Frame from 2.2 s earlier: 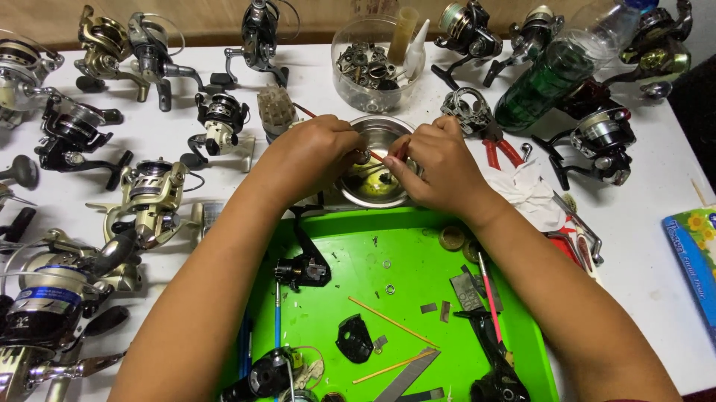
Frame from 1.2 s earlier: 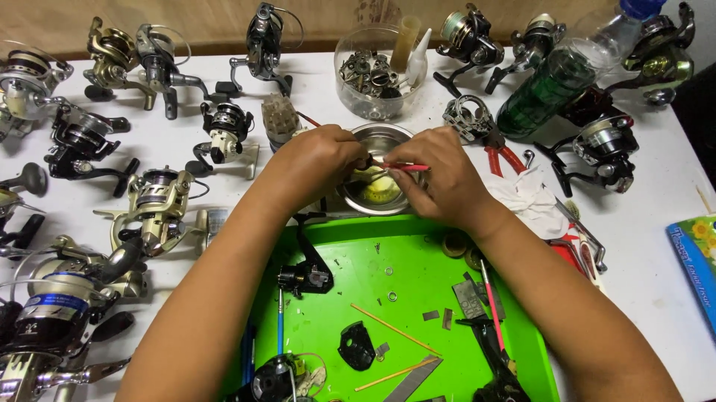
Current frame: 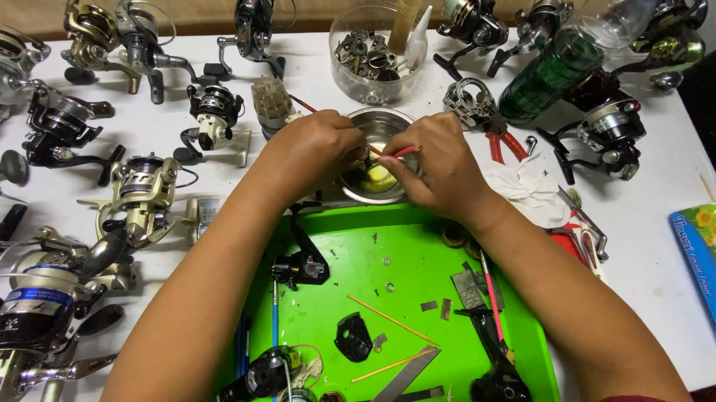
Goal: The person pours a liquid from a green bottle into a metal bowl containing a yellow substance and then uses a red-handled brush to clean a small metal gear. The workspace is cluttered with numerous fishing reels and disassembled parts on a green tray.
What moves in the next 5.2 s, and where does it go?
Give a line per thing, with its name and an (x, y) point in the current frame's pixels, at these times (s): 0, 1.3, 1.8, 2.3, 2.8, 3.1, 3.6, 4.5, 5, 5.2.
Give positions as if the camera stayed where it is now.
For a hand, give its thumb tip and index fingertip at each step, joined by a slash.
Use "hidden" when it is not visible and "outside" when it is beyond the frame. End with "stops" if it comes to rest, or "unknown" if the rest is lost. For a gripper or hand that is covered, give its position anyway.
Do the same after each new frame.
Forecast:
pink-red handled brush: (397, 154) (409, 145) (399, 153) (398, 147) (397, 151) (399, 150) (401, 147) (405, 148) (406, 149) (419, 134)
right hand: (385, 154)/(389, 148) (395, 147)/(401, 145) (387, 153)/(384, 147) (385, 148)/(384, 143) (385, 149)/(384, 145) (386, 150)/(388, 144) (383, 150)/(387, 144) (391, 148)/(395, 146) (393, 153)/(394, 145) (403, 134)/(405, 131)

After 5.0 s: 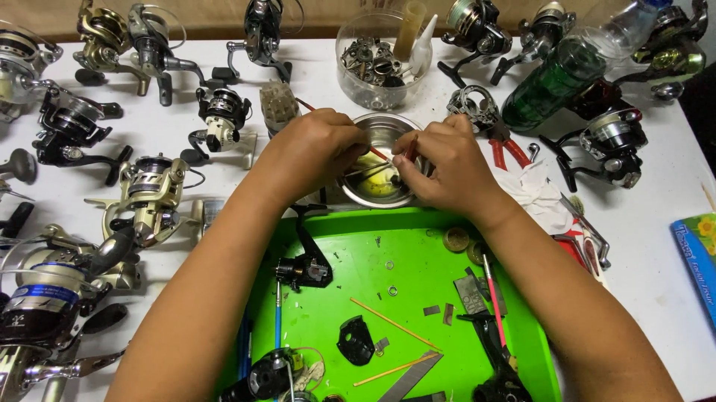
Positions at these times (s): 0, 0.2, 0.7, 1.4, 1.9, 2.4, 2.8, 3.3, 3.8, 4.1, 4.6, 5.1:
pink-red handled brush: (409, 153) (423, 139) (408, 153) (403, 159) (404, 147) (412, 144) (412, 149) (411, 148) (406, 152) (405, 153) (403, 150) (396, 162)
right hand: (397, 157)/(397, 150) (407, 139)/(409, 135) (392, 151)/(396, 148) (389, 160)/(385, 143) (391, 155)/(395, 136) (397, 149)/(404, 136) (398, 153)/(402, 145) (400, 149)/(401, 142) (390, 155)/(390, 146) (390, 158)/(390, 148) (391, 155)/(391, 146) (384, 164)/(385, 156)

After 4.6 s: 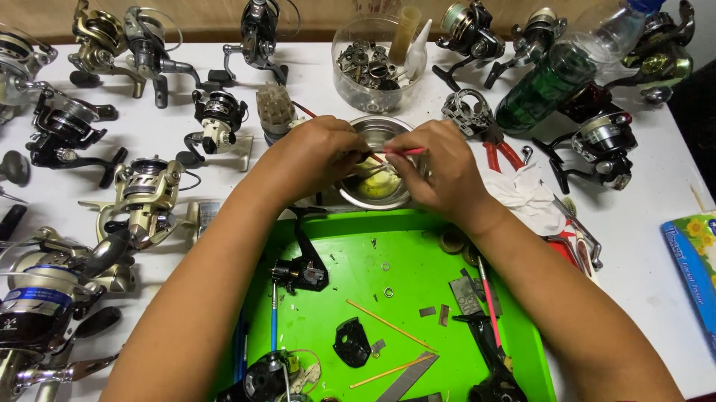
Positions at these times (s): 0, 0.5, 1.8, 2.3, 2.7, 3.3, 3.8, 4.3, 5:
pink-red handled brush: (399, 153) (393, 165) (408, 146) (415, 147) (404, 149) (402, 149) (398, 157) (397, 159) (407, 148)
left hand: (353, 161)/(359, 155) (354, 158)/(355, 150) (363, 159)/(374, 150) (354, 158)/(365, 149) (352, 158)/(357, 153) stops
right hand: (388, 158)/(388, 149) (381, 166)/(382, 159) (392, 146)/(397, 142) (397, 146)/(405, 143) (392, 153)/(398, 150) (390, 150)/(395, 145) (385, 159)/(392, 152) (383, 158)/(389, 153) (390, 151)/(398, 146)

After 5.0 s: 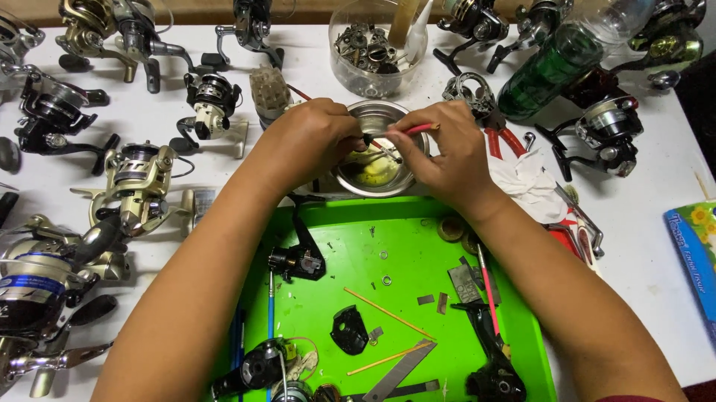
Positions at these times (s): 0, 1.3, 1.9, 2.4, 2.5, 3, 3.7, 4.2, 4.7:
pink-red handled brush: (405, 133) (397, 146) (396, 145) (405, 131) (399, 142) (404, 130) (402, 140) (401, 137) (396, 143)
right hand: (388, 135)/(396, 131) (382, 150)/(387, 144) (382, 147)/(381, 140) (388, 136)/(391, 128) (383, 144)/(384, 138) (388, 135)/(389, 129) (386, 140)/(386, 134) (385, 143)/(387, 136) (382, 147)/(383, 141)

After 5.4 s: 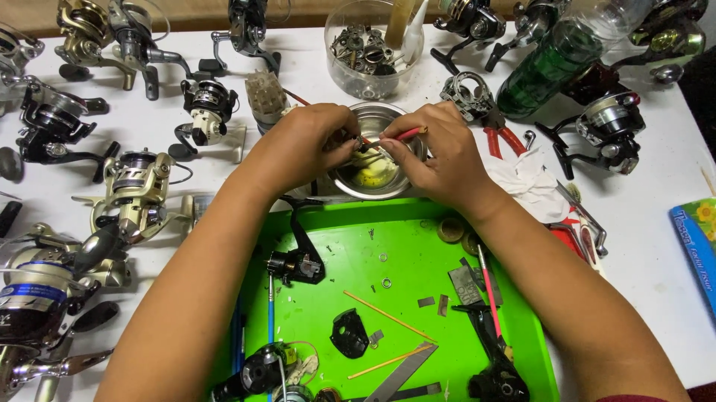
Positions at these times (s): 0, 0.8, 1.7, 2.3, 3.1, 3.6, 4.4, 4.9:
pink-red handled brush: (399, 137) (403, 134) (388, 156) (403, 134) (407, 133) (403, 139) (407, 132) (415, 127)
left hand: (352, 146)/(353, 137) (359, 150)/(365, 138) (353, 142)/(357, 130) (353, 142)/(357, 131) (354, 145)/(359, 114) (355, 143)/(360, 109) (353, 140)/(359, 124) (350, 151)/(363, 125)
right hand: (382, 137)/(384, 133) (385, 132)/(389, 127) (373, 162)/(374, 157) (391, 134)/(394, 133) (388, 134)/(394, 129) (384, 144)/(391, 137) (389, 137)/(393, 130) (392, 125)/(399, 122)

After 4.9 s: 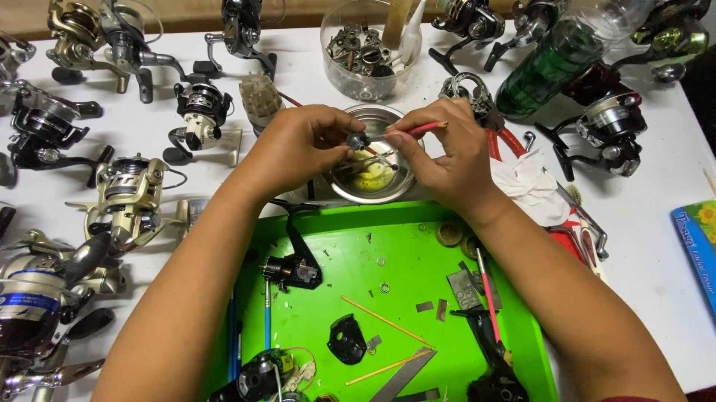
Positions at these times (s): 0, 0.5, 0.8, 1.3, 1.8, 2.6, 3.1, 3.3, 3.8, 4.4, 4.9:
pink-red handled brush: (412, 132) (418, 118) (419, 117) (420, 116) (412, 136) (403, 144) (400, 145) (393, 150) (400, 146) (405, 135) (402, 142)
left hand: (347, 155)/(359, 129) (356, 156)/(363, 127) (359, 159)/(366, 129) (357, 159)/(364, 132) (349, 151)/(355, 129) (349, 152)/(358, 127) (351, 150)/(359, 124) (353, 145)/(359, 124) (350, 138)/(351, 125) (355, 148)/(359, 124) (354, 148)/(360, 125)
right hand: (388, 130)/(395, 126) (405, 117)/(412, 112) (407, 115)/(415, 111) (407, 117)/(415, 114) (391, 138)/(399, 136) (382, 144)/(387, 138) (381, 147)/(386, 138) (379, 148)/(384, 143) (382, 150)/(386, 142) (385, 140)/(389, 131) (381, 145)/(387, 136)

